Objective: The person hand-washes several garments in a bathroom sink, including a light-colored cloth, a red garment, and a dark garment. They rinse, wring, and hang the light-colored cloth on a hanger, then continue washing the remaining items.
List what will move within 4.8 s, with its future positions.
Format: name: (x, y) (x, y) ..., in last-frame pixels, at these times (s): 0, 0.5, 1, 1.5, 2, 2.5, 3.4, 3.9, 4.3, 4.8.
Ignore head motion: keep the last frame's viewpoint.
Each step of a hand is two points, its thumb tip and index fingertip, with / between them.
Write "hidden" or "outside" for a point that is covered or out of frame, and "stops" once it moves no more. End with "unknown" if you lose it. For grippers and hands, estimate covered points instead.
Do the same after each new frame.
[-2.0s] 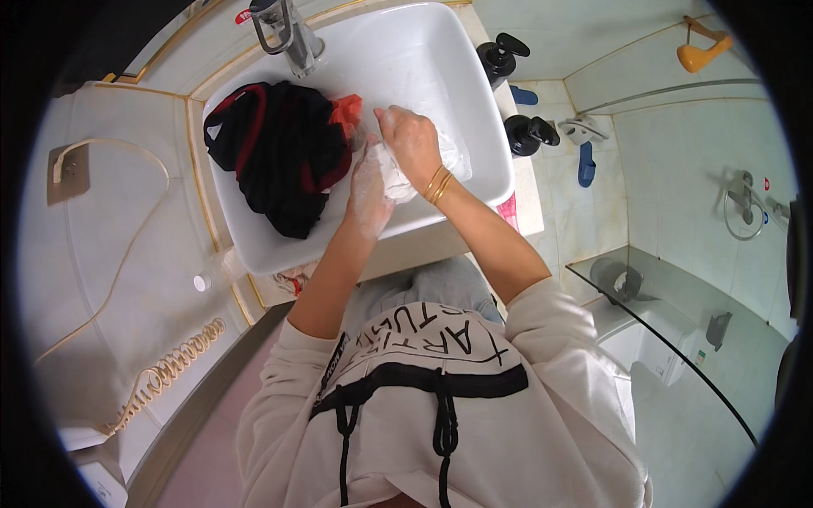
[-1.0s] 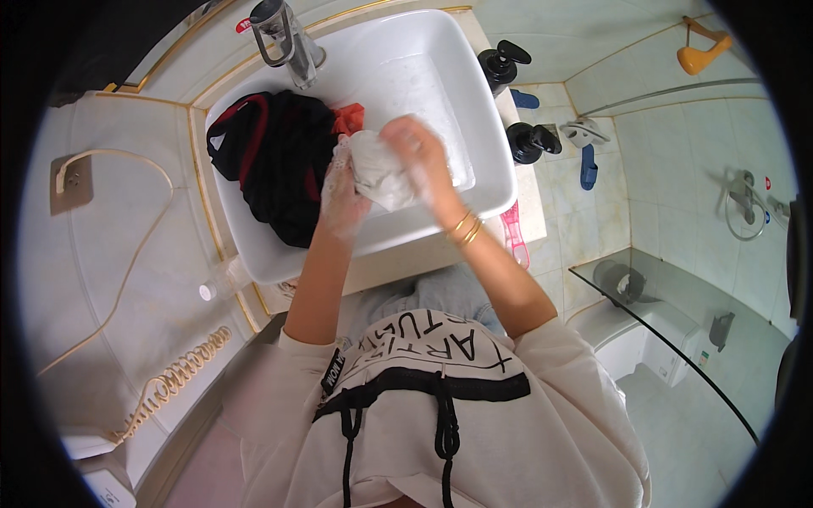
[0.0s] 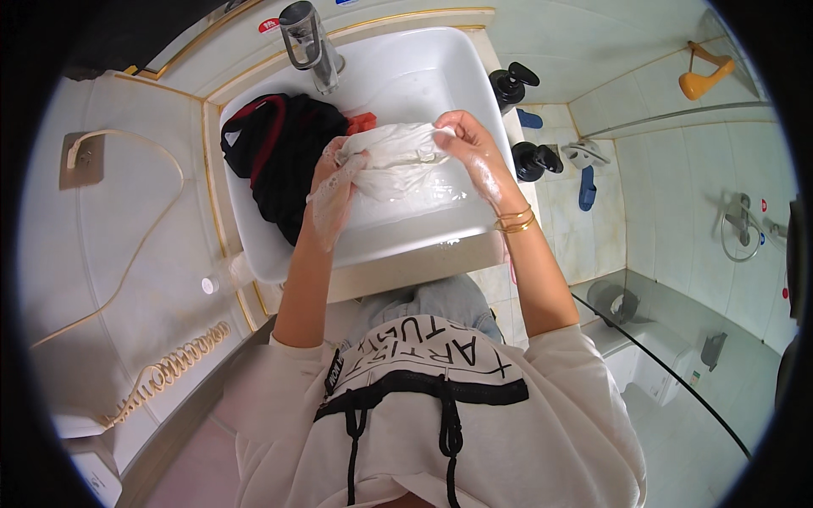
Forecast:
white cloth: (396, 157) (396, 162) (399, 162) (395, 164) (390, 169) (378, 172) (422, 173) (383, 180) (410, 189) (396, 194)
left hand: (364, 154)/(359, 142) (349, 145)/(349, 139) (371, 152)/(370, 148) (357, 142)/(367, 138) (368, 155)/(374, 144) (357, 182)/(338, 175) (408, 176)/(415, 175) (382, 169)/(397, 171) (396, 173)/(413, 172) (380, 168)/(401, 169)
right hand: (441, 135)/(439, 128) (452, 142)/(448, 135) (453, 134)/(438, 139) (414, 147)/(413, 157) (404, 156)/(407, 150) (357, 177)/(368, 188) (419, 163)/(427, 158) (365, 168)/(382, 168) (409, 141)/(395, 149) (388, 193)/(389, 178)

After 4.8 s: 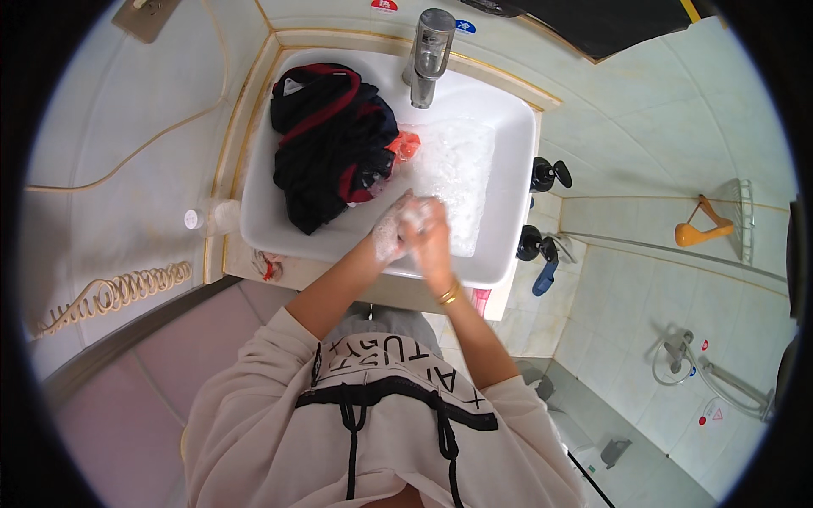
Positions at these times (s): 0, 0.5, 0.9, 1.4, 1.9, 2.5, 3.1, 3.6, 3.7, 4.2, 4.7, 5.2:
white cloth: (409, 218) (403, 219) (426, 194) (429, 172) (400, 202) (417, 197) (394, 201) (428, 195) (434, 194) (418, 201) (411, 196) (404, 191)
left hand: (404, 189)/(420, 198) (412, 181)/(418, 192) (416, 229)/(419, 179) (406, 174)/(405, 164) (391, 174)/(407, 186) (386, 181)/(393, 183) (389, 184)/(400, 187) (415, 184)/(424, 182) (406, 197)/(404, 182) (388, 211)/(381, 202) (390, 182)/(412, 195) (396, 208)/(387, 198)
right hand: (406, 216)/(414, 203) (419, 183)/(424, 199) (430, 194)/(431, 168) (444, 179)/(453, 160) (406, 195)/(408, 185) (465, 160)/(468, 161) (390, 201)/(396, 191) (458, 160)/(460, 169) (466, 169)/(471, 172) (443, 187)/(454, 179) (391, 196)/(395, 200) (420, 185)/(432, 169)

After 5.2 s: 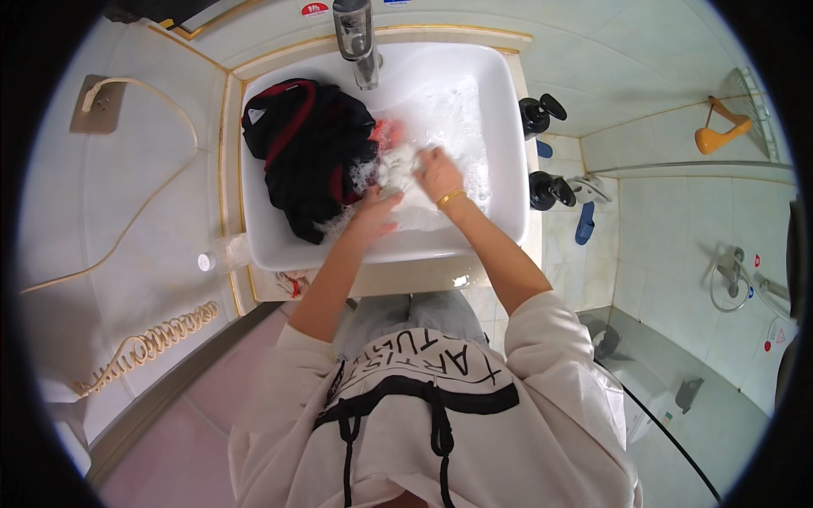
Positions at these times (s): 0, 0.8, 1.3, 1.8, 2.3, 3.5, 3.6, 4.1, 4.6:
white cloth: (401, 175) (385, 187) (365, 195) (377, 202) (379, 204) (376, 206) (375, 207) (390, 189) (391, 171)
left hand: (398, 194)/(388, 188) (387, 165)/(399, 170) (344, 167)/(351, 170) (359, 174)/(364, 176) (360, 174)/(366, 178) (357, 179)/(364, 182) (356, 179)/(365, 182) (362, 158)/(379, 160) (386, 146)/(403, 140)
right hand: (416, 165)/(423, 146) (380, 189)/(385, 177) (396, 175)/(398, 170) (395, 176)/(395, 175) (403, 182)/(397, 178) (400, 147)/(405, 141) (397, 151)/(402, 145) (411, 151)/(388, 170) (377, 136)/(382, 139)

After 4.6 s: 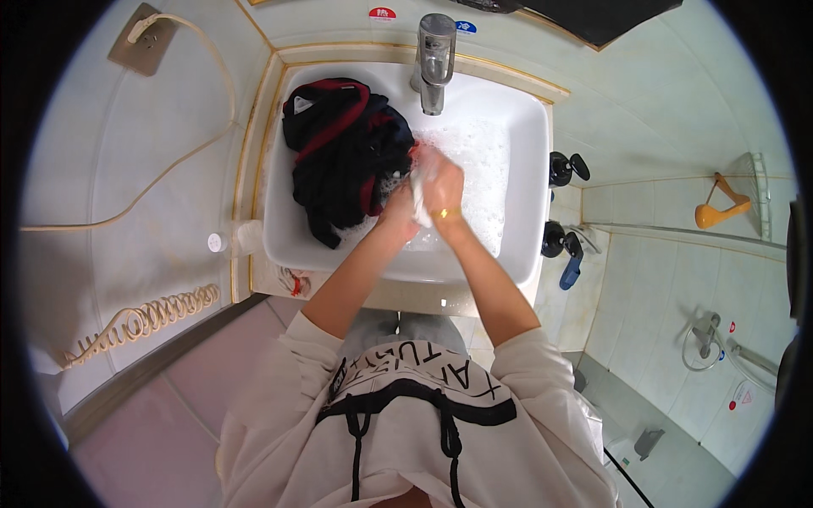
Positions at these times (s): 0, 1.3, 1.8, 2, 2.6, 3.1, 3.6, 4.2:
white cloth: (420, 193) (443, 138) (410, 153) (415, 169) (402, 146) (434, 155) (427, 155) hidden
left hand: (419, 168)/(436, 166) (400, 138)/(402, 147) (411, 138)/(435, 135) (406, 140)/(418, 144) (396, 143)/(420, 142) (408, 141)/(411, 141) (387, 133)/(399, 137) (415, 143)/(422, 141)
right hand: (418, 158)/(420, 161) (440, 134)/(443, 124) (413, 125)/(423, 136) (433, 127)/(431, 140) (381, 159)/(392, 153) (489, 139)/(488, 138) (457, 128)/(456, 128) (406, 135)/(414, 140)

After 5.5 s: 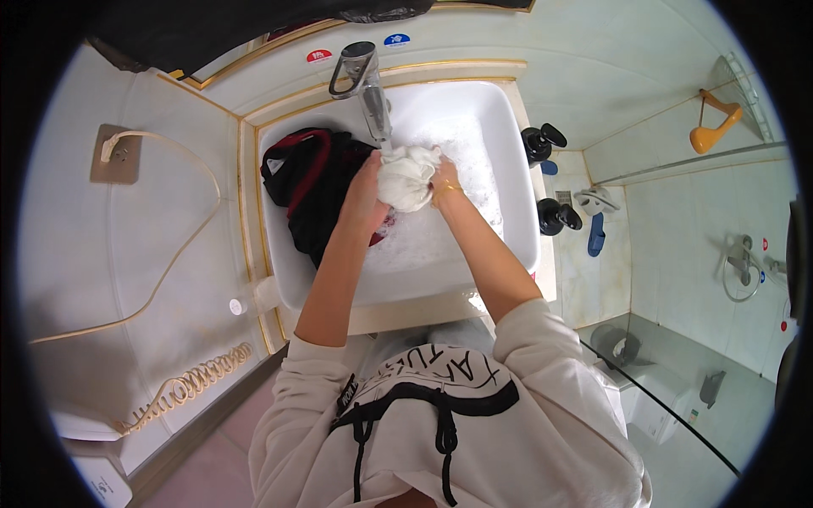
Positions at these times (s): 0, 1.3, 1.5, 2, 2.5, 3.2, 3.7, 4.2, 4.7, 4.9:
white cloth: (408, 178) (408, 183) (410, 170) (379, 186) (396, 175) (402, 191) (401, 182) (382, 181) (379, 192) (407, 187)
left hand: (376, 154)/(394, 149) (401, 178)/(405, 164) (373, 173)/(389, 174) (376, 166)/(387, 160) (374, 149)/(386, 144) (388, 165)/(399, 161) (377, 151)/(388, 155) (367, 160)/(389, 161) (365, 167)/(385, 166) (385, 161)/(399, 162)
right hand: (434, 150)/(415, 151) (402, 151)/(401, 154) (404, 153)/(407, 143) (383, 166)/(386, 167) (410, 145)/(396, 154) (399, 149)/(402, 153) (415, 143)/(400, 151) (372, 191)/(378, 180) (363, 182)/(375, 182) (414, 143)/(408, 158)

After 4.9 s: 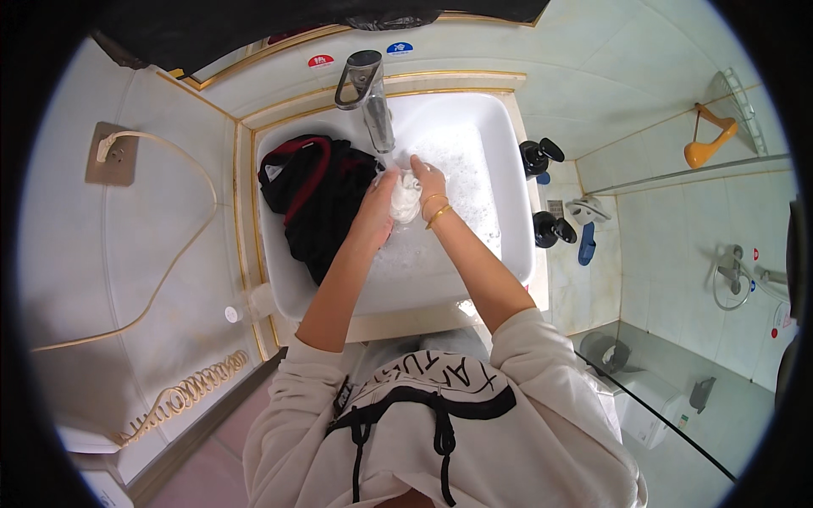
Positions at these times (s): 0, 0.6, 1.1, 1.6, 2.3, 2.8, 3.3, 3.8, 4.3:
white cloth: (405, 197) (391, 200) (408, 200) (399, 178) (405, 175) (371, 194) (401, 193) (393, 192) (399, 184)
left hand: (384, 171)/(398, 172) (378, 176)/(398, 179) (407, 189)/(419, 191) (388, 164)/(407, 168) (380, 158)/(405, 165) (374, 156)/(395, 165) (384, 162)/(399, 161) (390, 164)/(408, 168) (364, 152)/(371, 158)
right hand: (413, 153)/(406, 167) (404, 178)/(408, 178) (414, 134)/(427, 124) (353, 102)/(347, 88) (415, 93)/(419, 83) (364, 220)/(367, 196) (400, 151)/(385, 154) (390, 179)/(395, 190) (406, 168)/(399, 164)

